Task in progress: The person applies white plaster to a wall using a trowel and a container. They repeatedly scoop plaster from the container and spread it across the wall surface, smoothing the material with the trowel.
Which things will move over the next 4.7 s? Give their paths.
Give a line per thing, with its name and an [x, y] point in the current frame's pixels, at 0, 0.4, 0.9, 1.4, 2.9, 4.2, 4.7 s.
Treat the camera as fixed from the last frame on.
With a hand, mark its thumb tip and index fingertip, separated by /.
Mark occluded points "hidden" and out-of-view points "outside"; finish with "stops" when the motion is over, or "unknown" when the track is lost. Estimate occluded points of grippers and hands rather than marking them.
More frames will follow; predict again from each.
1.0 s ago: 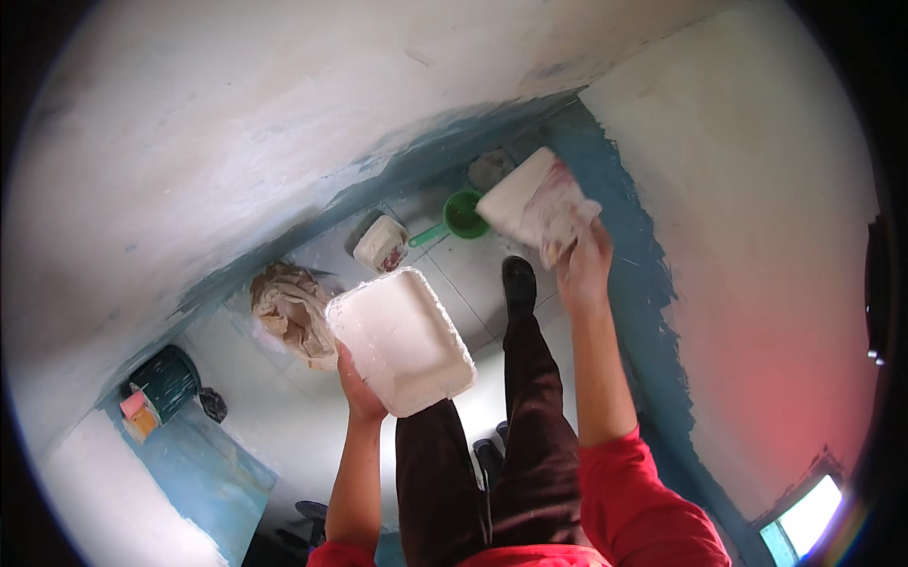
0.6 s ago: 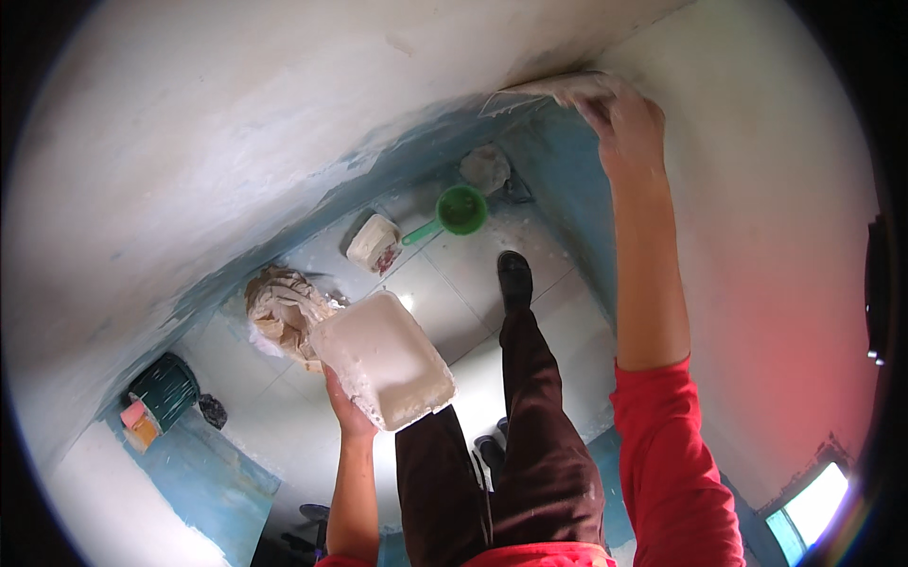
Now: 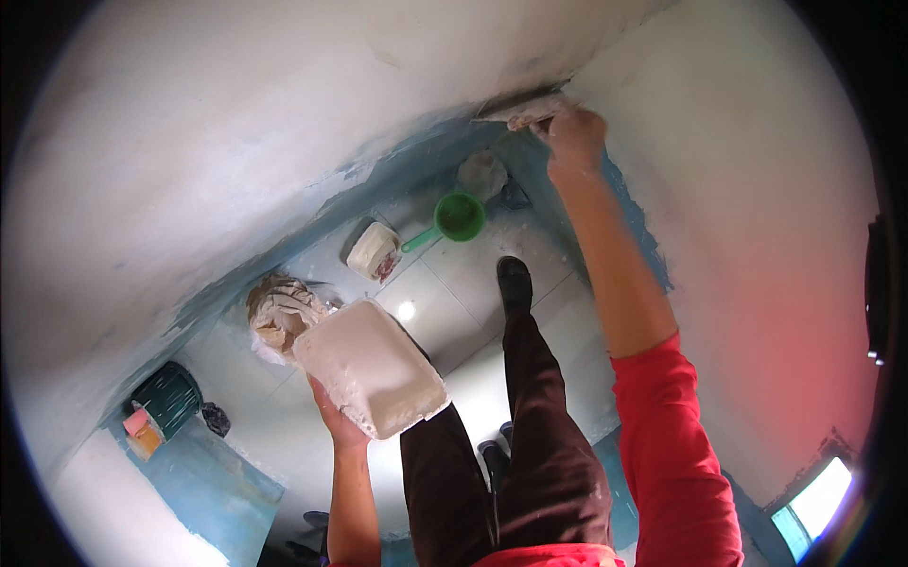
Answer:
white rectangular plaster container: [372, 369] [376, 367] [358, 379] [318, 418] [291, 535] outside outside
plaster-covered trowel: [528, 109] [559, 146] [641, 47] [609, 52] hidden hidden hidden
left hand: [310, 380]/[325, 346] [311, 379]/[327, 345] [295, 394]/[311, 355] [254, 443]/[272, 395] [232, 566]/[222, 511] outside/[204, 563] outside
right hand: [545, 108]/[541, 106] [587, 149]/[574, 149] [705, 84]/[678, 73] [662, 43]/[641, 43] unknown

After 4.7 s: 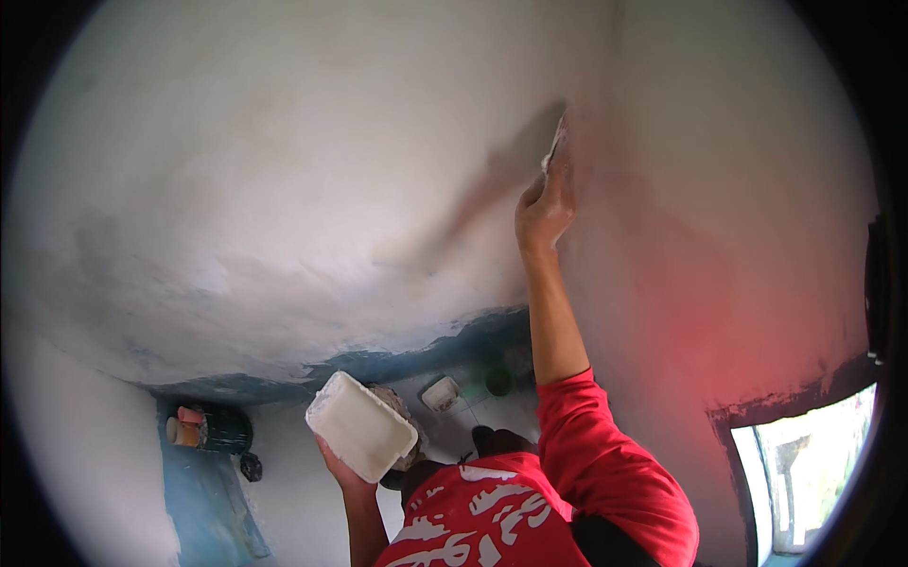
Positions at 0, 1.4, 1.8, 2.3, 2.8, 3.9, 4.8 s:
white rectangular plaster container: [360, 427] [342, 430] [340, 432] [344, 426] [341, 425] [342, 420] [366, 403]
plaster-covered trowel: [555, 145] [443, 235] [431, 245] [540, 233] [499, 267] [438, 291] [364, 390]
left hand: [312, 433]/[330, 406] [299, 441]/[314, 413] [296, 443]/[311, 415] [297, 440]/[312, 411] [295, 442]/[308, 413] [297, 429]/[316, 402] [311, 409]/[335, 381]
right hand: [548, 166]/[562, 133] [457, 264]/[458, 237] [433, 275]/[435, 248] [513, 260]/[529, 239] [482, 299]/[491, 279] [431, 318]/[437, 302] [363, 389]/[369, 372]

